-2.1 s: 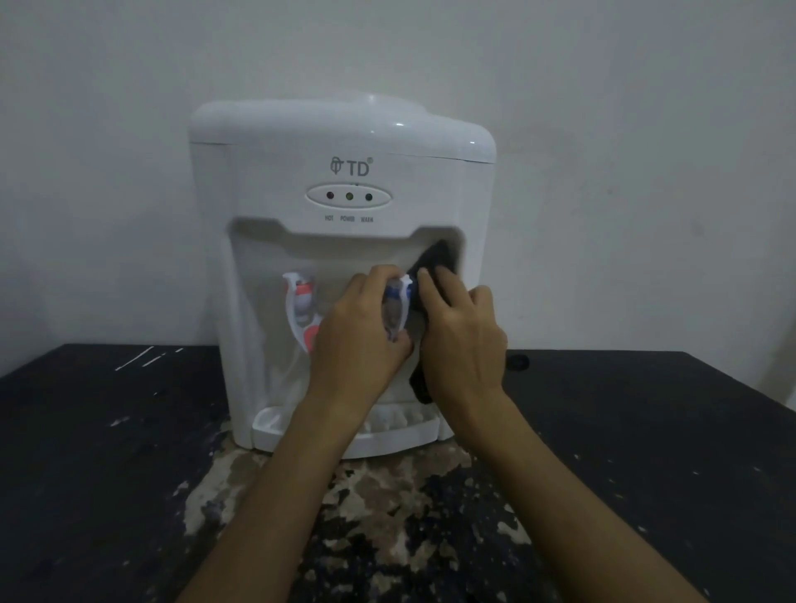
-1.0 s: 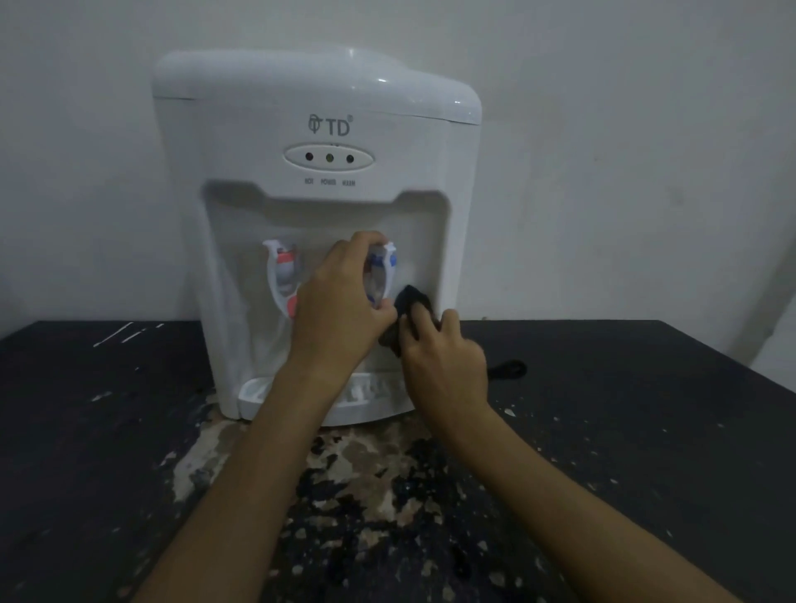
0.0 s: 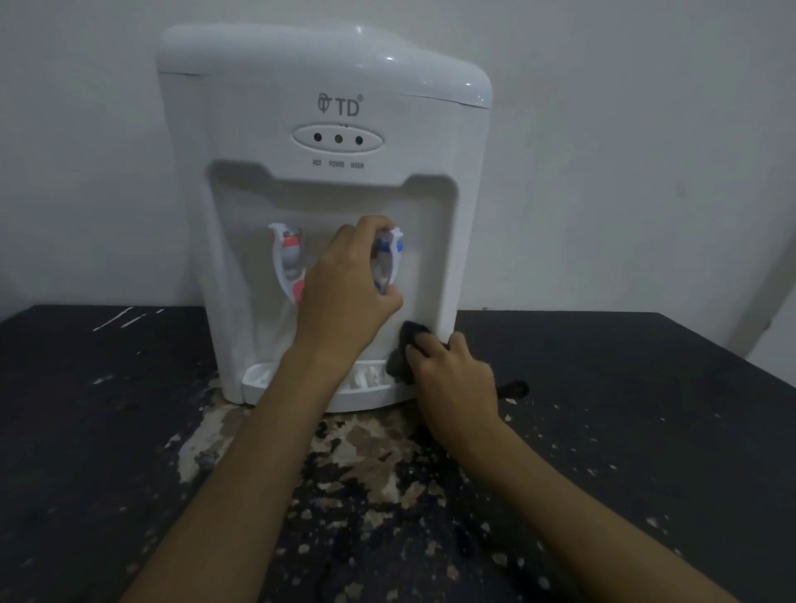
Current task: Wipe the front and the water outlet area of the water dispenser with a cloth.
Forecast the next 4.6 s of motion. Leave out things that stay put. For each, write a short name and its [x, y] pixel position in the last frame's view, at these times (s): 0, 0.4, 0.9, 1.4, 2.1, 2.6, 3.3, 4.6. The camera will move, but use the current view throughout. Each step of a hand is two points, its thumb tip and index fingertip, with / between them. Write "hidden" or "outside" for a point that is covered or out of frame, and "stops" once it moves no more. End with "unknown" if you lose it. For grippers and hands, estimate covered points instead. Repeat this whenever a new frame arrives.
dark grey cloth with yellow underside: [408, 348] [392, 331] [376, 331] [297, 336] [244, 312] [237, 262] [214, 189] [188, 185]
left hand: [390, 281]/[390, 226] [362, 285]/[356, 226] [240, 317]/[191, 271] [231, 314]/[197, 273] [170, 304]/[196, 275] [200, 301]/[195, 278] [180, 308]/[212, 313] [182, 233]/[211, 220]
right hand: [425, 380]/[420, 365] [418, 330]/[409, 303] [378, 345]/[392, 311] [300, 355]/[303, 336] [222, 319]/[230, 309] [209, 274]/[244, 249] [211, 209]/[228, 176] [186, 211]/[196, 194]

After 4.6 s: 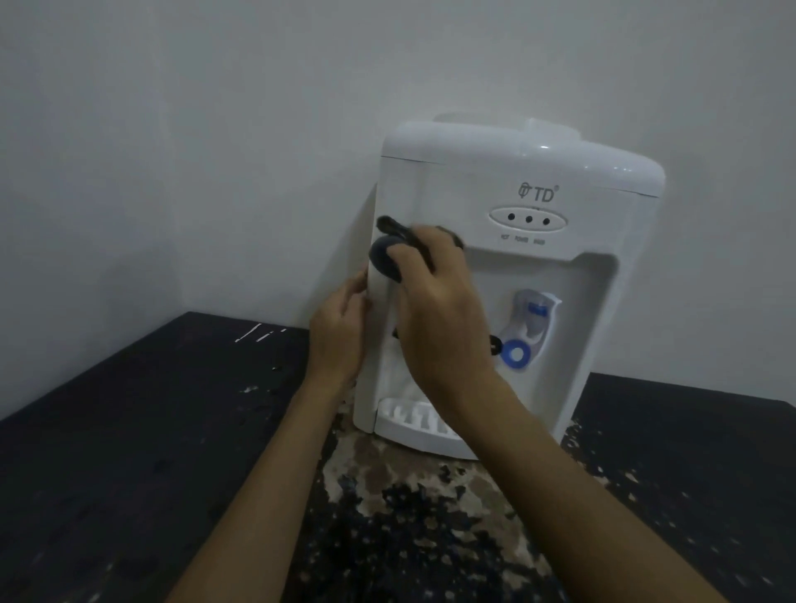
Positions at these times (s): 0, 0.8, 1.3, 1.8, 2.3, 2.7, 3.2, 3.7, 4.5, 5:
dark grey cloth with yellow underside: [396, 249] [482, 314] [550, 363] [546, 396] [545, 422] [523, 414] [526, 412] [511, 347] [500, 296] [489, 313]
red and white tap: [458, 332] [458, 332] [454, 319] [451, 321] [450, 322] [443, 322] stops
left hand: [368, 282]/[383, 270] [424, 287]/[427, 265] [458, 310]/[447, 291] [435, 313]/[441, 312] [440, 333]/[443, 335] [417, 325]/[438, 347] [423, 323]/[449, 352] [403, 285]/[383, 261] [392, 318]/[359, 252] [392, 319]/[360, 253]
right hand: [392, 270]/[397, 255] [504, 299]/[498, 274] [580, 305]/[574, 323] [552, 324]/[542, 343] [539, 350]/[527, 373] [546, 352]/[519, 364] [539, 350]/[515, 373] [505, 335]/[536, 310] [497, 341]/[491, 298] [473, 357]/[475, 321]

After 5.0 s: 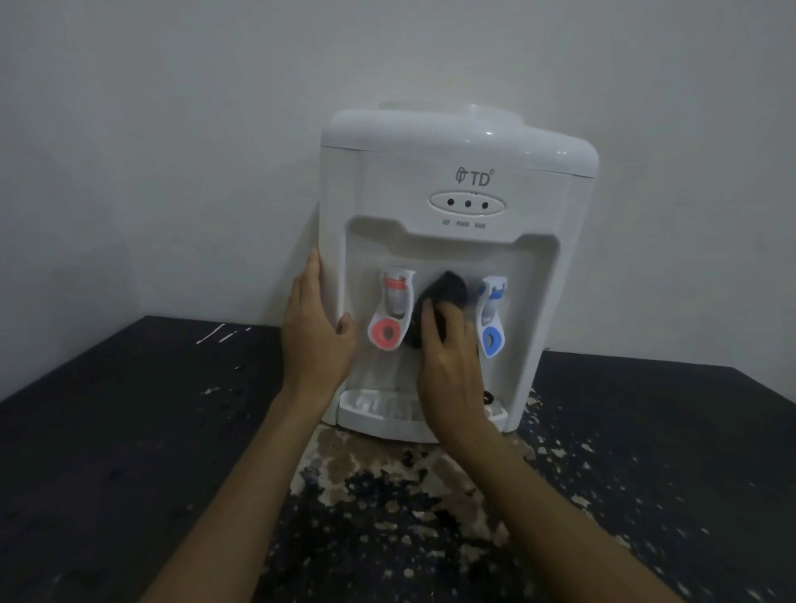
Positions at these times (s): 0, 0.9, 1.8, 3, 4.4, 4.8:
dark grey cloth with yellow underside: [443, 298] [436, 347] [427, 380] [500, 416] [492, 460] [496, 482]
left hand: [346, 310]/[308, 245] [347, 313]/[308, 246] [346, 314]/[307, 251] [396, 323]/[387, 298] [386, 385]/[366, 344] [373, 423]/[376, 401]
right hand: [430, 343]/[430, 307] [434, 401]/[430, 358] [379, 386]/[387, 376] [505, 358]/[489, 365] [459, 403]/[483, 394] [494, 422]/[501, 414]

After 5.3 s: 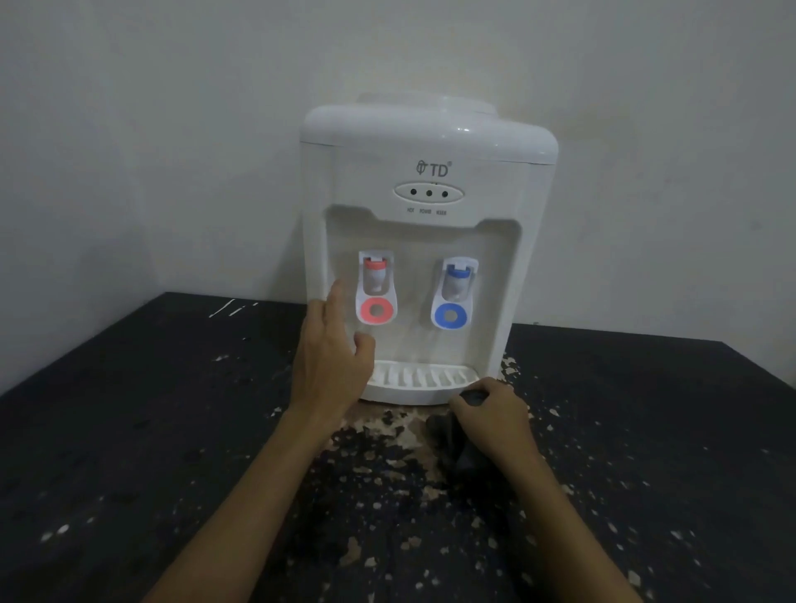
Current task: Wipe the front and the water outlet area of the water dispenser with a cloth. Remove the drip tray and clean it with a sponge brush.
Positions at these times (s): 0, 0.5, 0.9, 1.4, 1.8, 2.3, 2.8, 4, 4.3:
dark grey cloth with yellow underside: [460, 441] [418, 372] [359, 263] [342, 311] [357, 319] [363, 329] [307, 282] [476, 447] [482, 450]
left hand: [363, 327]/[345, 276] [333, 312]/[334, 287] [337, 314]/[301, 266] [334, 309]/[303, 270] [331, 314]/[303, 271] [332, 308]/[306, 269] [262, 280]/[295, 283] [357, 399]/[368, 375] [367, 393]/[366, 383]
right hand: [453, 393]/[464, 391] [403, 367]/[416, 335] [362, 275]/[364, 263] [342, 329]/[343, 319] [368, 333]/[364, 330] [371, 340]/[369, 328] [294, 304]/[311, 277] [451, 392]/[464, 386] [457, 390]/[460, 388]

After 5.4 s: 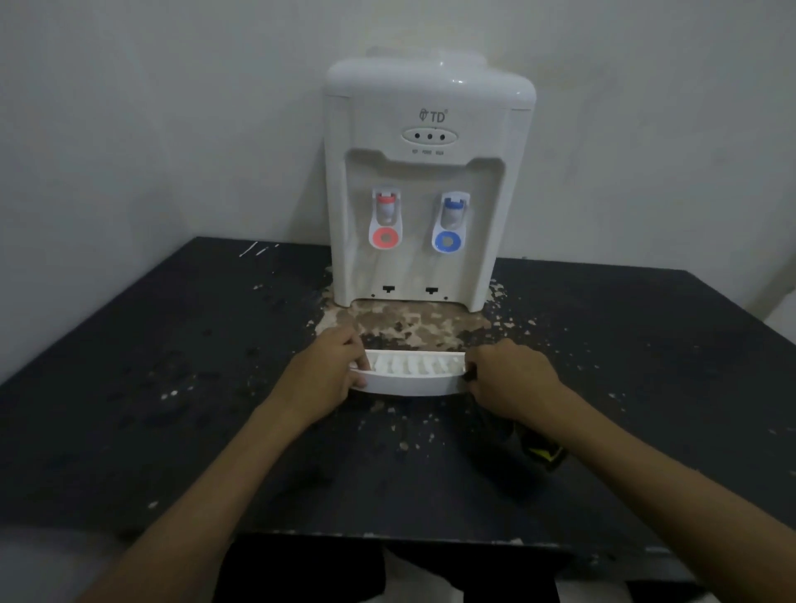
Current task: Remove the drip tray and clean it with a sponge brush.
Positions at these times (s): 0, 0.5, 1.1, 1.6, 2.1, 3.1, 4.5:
dark grey cloth with yellow underside: [525, 433] [519, 463] [483, 366] [488, 360] [470, 364] [468, 382] [468, 405]
white slotted drip tray: [413, 372] [413, 395] [404, 398] stops
left hand: [363, 378]/[364, 371] [371, 412]/[372, 401] [454, 344]/[459, 329] [448, 340]/[453, 320] [429, 334]/[442, 323] [473, 337]/[485, 333] [432, 318]/[432, 313]
right hand: [465, 370]/[470, 364] [465, 403]/[467, 390] [460, 311]/[453, 312] [464, 350]/[475, 331] [452, 366]/[459, 326] [502, 351]/[505, 304] [448, 330]/[439, 305]

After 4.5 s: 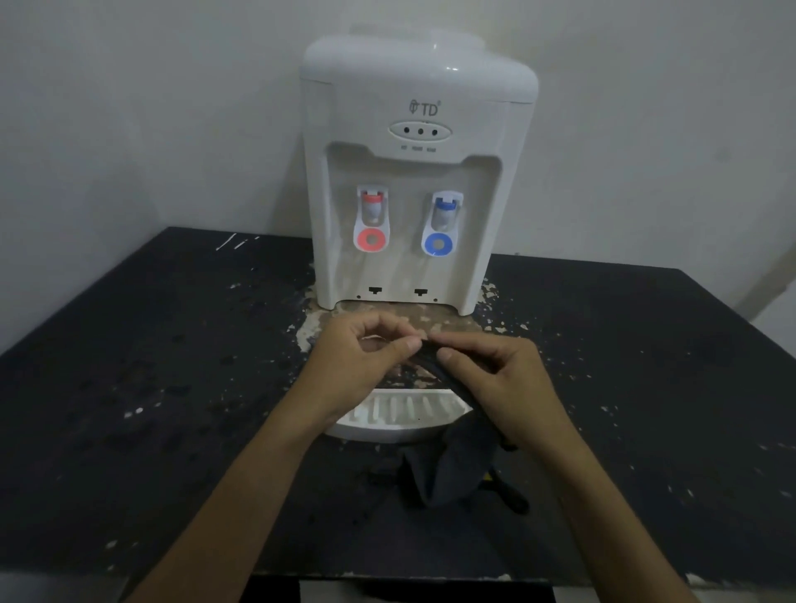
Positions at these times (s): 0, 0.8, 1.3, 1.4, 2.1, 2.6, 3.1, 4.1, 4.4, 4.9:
dark grey cloth with yellow underside: [458, 441] [440, 454] [382, 447] [377, 459] [421, 445] [421, 450] [421, 453] [424, 452] [421, 451] [405, 457]
white slotted drip tray: [396, 414] [380, 413] [385, 401] [384, 400] [387, 397] [381, 387] [384, 390] [386, 390] [385, 387] [377, 390]
left hand: [419, 341]/[420, 337] [347, 440]/[337, 368] [339, 428]/[335, 390] [335, 431]/[332, 391] [325, 425]/[330, 399] [319, 408]/[327, 382] [315, 401]/[330, 382] [318, 414]/[332, 385] [321, 416]/[330, 386] [320, 402]/[329, 385]
right hand: [437, 356]/[428, 330] [415, 374]/[401, 361] [354, 389]/[345, 371] [341, 393]/[331, 375] [323, 427]/[323, 421] [322, 413]/[320, 402] [317, 414]/[318, 405] [320, 424]/[313, 407] [317, 407]/[315, 403] [311, 407]/[310, 408]

